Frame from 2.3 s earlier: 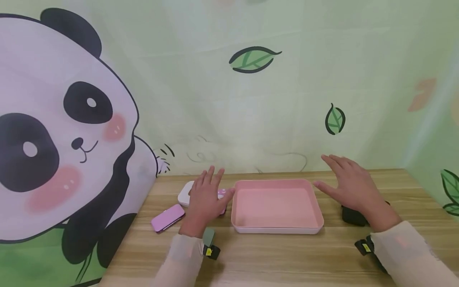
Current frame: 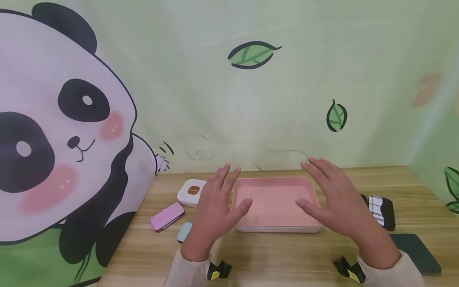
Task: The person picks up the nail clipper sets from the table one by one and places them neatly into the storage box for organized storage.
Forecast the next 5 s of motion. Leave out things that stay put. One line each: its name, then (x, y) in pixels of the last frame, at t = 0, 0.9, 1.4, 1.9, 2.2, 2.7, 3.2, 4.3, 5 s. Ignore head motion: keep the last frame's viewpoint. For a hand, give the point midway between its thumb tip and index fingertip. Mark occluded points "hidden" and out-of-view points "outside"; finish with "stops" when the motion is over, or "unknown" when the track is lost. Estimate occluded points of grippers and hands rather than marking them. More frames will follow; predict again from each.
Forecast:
left hand: (241, 180) (243, 182) (243, 182) (238, 180) (232, 183) (225, 184) (221, 188) (216, 202) (216, 207)

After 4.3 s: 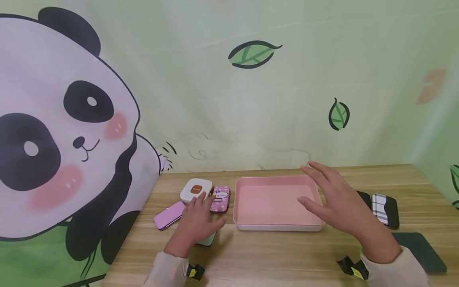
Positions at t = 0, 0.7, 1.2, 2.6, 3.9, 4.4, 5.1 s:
left hand: (218, 201) (219, 206) (218, 213) (209, 226) (210, 223) (205, 225) (205, 223)

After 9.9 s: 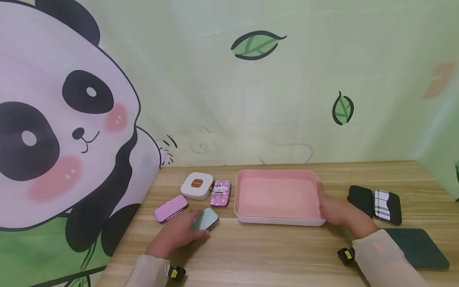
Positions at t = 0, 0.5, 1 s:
mint green nail clipper case: (204, 220) (213, 201) (223, 187)
left hand: (207, 215) (215, 198) (224, 186)

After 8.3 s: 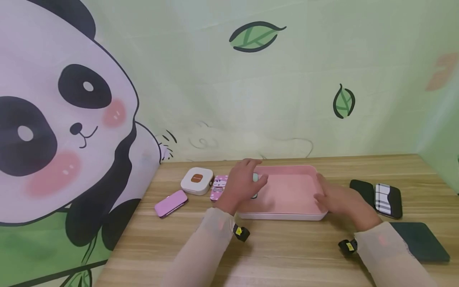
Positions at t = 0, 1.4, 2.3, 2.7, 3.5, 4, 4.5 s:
left hand: (259, 166) (264, 169) (267, 177) (268, 178) (264, 177) (258, 173) (253, 167)
right hand: (306, 181) (301, 164) (304, 171) (303, 173) (299, 174) stops

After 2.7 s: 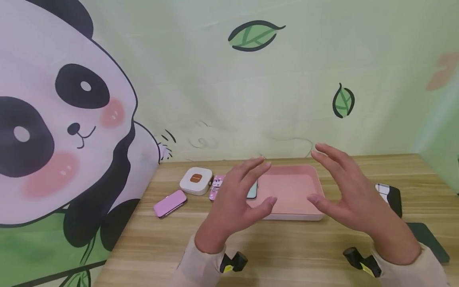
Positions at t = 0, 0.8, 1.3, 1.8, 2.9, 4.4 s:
left hand: (267, 178) (264, 177) (257, 173) (252, 167) (235, 161) (224, 172)
right hand: (302, 173) (298, 175) (297, 174) (295, 175) (286, 181) (277, 187)

